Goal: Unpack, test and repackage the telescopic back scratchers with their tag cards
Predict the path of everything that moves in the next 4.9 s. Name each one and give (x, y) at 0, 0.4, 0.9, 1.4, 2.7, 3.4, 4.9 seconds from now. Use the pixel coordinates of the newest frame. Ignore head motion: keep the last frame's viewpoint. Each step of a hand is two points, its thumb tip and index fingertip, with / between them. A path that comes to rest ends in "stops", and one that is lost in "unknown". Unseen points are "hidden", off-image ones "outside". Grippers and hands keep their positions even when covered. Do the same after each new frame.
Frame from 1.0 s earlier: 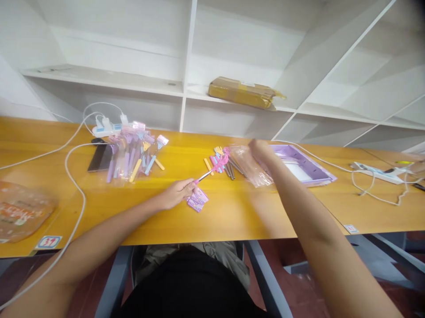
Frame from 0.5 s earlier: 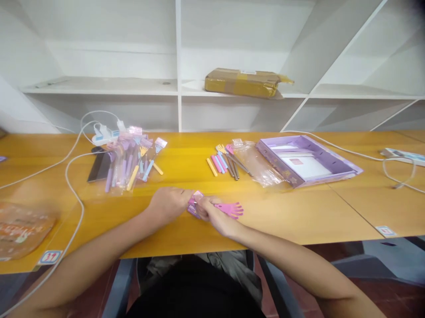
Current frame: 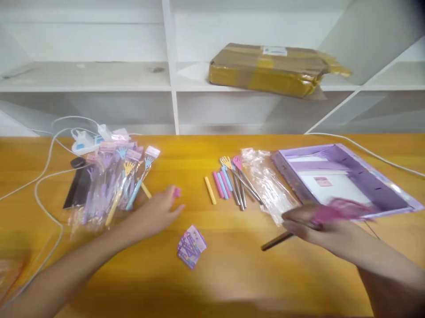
pink back scratcher with metal shaft: (312, 225) (250, 179) stops
pink handle grip: (175, 193) (205, 189) (205, 196) stops
blue back scratcher with metal shaft: (145, 171) (145, 171) (145, 171) (144, 168) (167, 265) (153, 256) (174, 238)
blue handle grip: (134, 194) (134, 194) (134, 194) hidden (130, 316) (123, 300) hidden
clear plastic sleeve: (140, 180) (140, 180) (140, 180) (139, 179) (146, 283) (143, 268) (277, 185)
pink and purple tag card: (153, 152) (153, 152) (153, 152) (153, 152) (196, 219) (214, 204) (194, 231)
left hand: (178, 203)/(173, 199) (201, 192)/(199, 178) (175, 207)/(178, 202) (146, 187)/(141, 177) (188, 261)/(192, 242) (176, 241)/(178, 222) (175, 240)/(178, 240)
right hand: (284, 224)/(318, 235) (239, 173)/(257, 177) (237, 189)/(248, 202) (230, 202)/(239, 214) (194, 233)/(192, 224) (212, 213)/(209, 218) (268, 165)/(270, 160)

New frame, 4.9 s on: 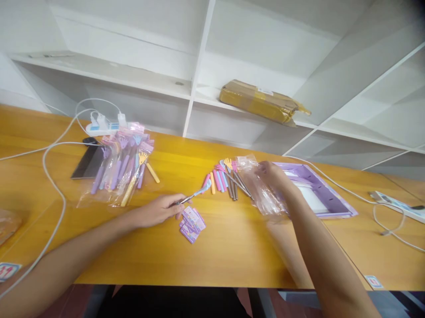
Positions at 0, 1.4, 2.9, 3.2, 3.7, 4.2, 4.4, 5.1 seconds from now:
blue back scratcher with metal shaft: (195, 194) hidden (240, 182) stops
blue handle grip: hidden (165, 174) (212, 185) stops
yellow back scratcher with metal shaft: (141, 164) (141, 164) (166, 182) (185, 217) (180, 217) (175, 200) (175, 197) (188, 198)
clear plastic sleeve: (134, 179) hidden (159, 185) (171, 218) (169, 218) (184, 197) (191, 192) (290, 153)
pink and purple tag card: (147, 148) hidden (187, 172) (208, 209) (203, 207) (213, 195) (197, 213) (197, 213)
left hand: (188, 207)/(187, 212) (161, 179)/(161, 177) (162, 187)/(170, 172) (190, 228)/(196, 203) (192, 223)/(198, 209) (184, 207)/(185, 196) (183, 204)/(182, 190) (183, 205)/(175, 208)

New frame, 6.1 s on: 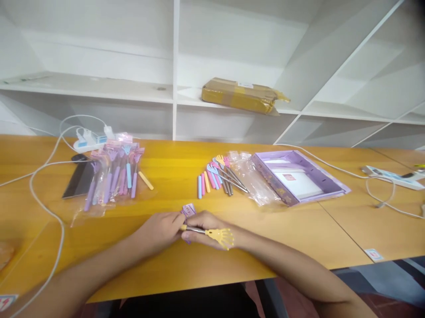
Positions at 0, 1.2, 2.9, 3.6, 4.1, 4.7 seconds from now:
yellow back scratcher with metal shaft: (209, 233) (234, 235) (284, 208) (225, 170) (231, 172) (231, 172)
yellow handle grip: (183, 227) (191, 233) hidden (200, 185) stops
blue back scratcher with metal shaft: (127, 155) (127, 155) (127, 155) (127, 155) (127, 157) (140, 161)
right hand: (186, 234)/(192, 241) (198, 226)/(208, 245) (268, 196)/(284, 213) (229, 173)/(229, 174) (227, 192)/(223, 194) (228, 192)/(225, 194)

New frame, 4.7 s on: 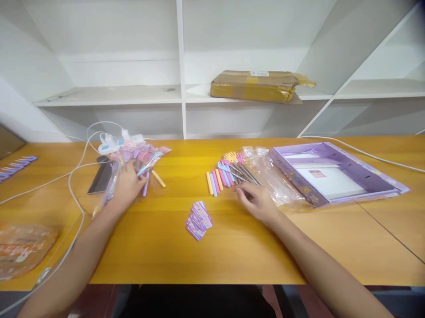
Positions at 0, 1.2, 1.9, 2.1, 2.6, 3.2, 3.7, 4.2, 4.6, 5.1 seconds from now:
blue back scratcher with metal shaft: (151, 161) (185, 231) (187, 232) (187, 230) (183, 220) (193, 224) (202, 208) (214, 223) (222, 235) (328, 246)
blue handle grip: (141, 172) (157, 268) (159, 265) (159, 261) (158, 253) hidden hidden (187, 223) (177, 210) (164, 193)
clear plastic sleeve: (146, 166) (168, 248) (171, 248) (171, 246) (175, 229) (254, 172) (284, 172) (275, 177) stops
pink and purple tag card: (164, 150) (204, 201) (211, 206) (210, 207) (198, 216) stops
left hand: (141, 176)/(137, 161) (199, 226)/(204, 217) (201, 230)/(206, 224) (199, 229)/(207, 221) (196, 219)/(199, 213) (195, 249)/(195, 250) (196, 221)/(204, 228) (198, 227)/(196, 227) (190, 226)/(189, 230) (168, 192)/(166, 198)
right hand: (238, 189)/(235, 192) (208, 210)/(210, 201) (221, 202)/(216, 202) (214, 205)/(213, 205) (205, 223)/(199, 202) (241, 191)/(242, 193) (283, 151)/(281, 153) (201, 242)/(209, 240) (194, 226)/(211, 240) (288, 225)/(302, 251)

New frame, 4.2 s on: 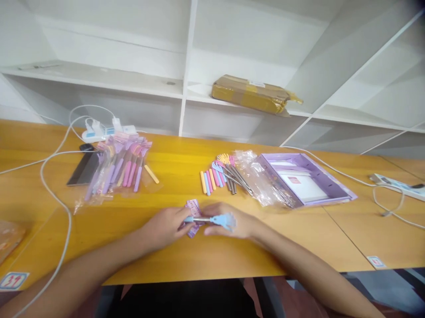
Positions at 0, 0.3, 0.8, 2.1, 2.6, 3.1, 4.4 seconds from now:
blue back scratcher with metal shaft: (214, 220) (220, 231) (321, 241) (237, 169) stops
blue handle grip: (189, 219) (179, 206) (164, 187) (204, 183) stops
purple back scratcher with metal shaft: hidden hidden hidden (136, 154) (138, 156) (204, 198) (184, 229)
clear plastic sleeve: hidden hidden hidden hidden (133, 167) (198, 201) (172, 242)
pink and purple tag card: hidden hidden hidden hidden hidden (235, 187) (222, 200)
left hand: (193, 224)/(191, 224) (184, 223)/(183, 227) (164, 188)/(162, 194) (142, 167)/(139, 158) (142, 170)/(138, 162) (192, 210)/(200, 206) (199, 232)/(207, 216)
right hand: (200, 239)/(205, 236) (195, 222)/(209, 237) (285, 223)/(293, 246) (232, 186)/(233, 191) (226, 191)/(229, 198) (219, 194)/(216, 181) (222, 195)/(225, 192)

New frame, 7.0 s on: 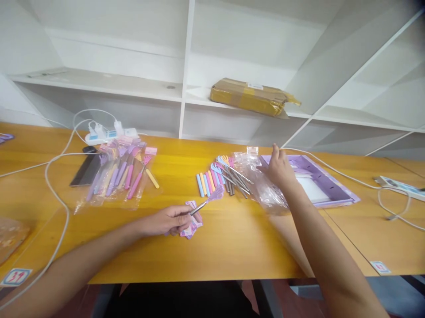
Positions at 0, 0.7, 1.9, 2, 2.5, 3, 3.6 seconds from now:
purple back scratcher with metal shaft: (207, 201) (215, 224) (247, 165) (244, 167) (240, 171) stops
pink back scratcher in clear bag: (139, 177) (139, 177) (139, 177) (139, 177) (140, 176) (171, 242) (171, 235)
left hand: (196, 219)/(200, 223) (180, 210)/(178, 217) unknown
right hand: (254, 164)/(269, 149) (190, 209)/(199, 230) (245, 166)/(253, 169) (241, 167)/(245, 171) (237, 182)/(240, 190) (199, 210)/(199, 204) (213, 200)/(220, 199)

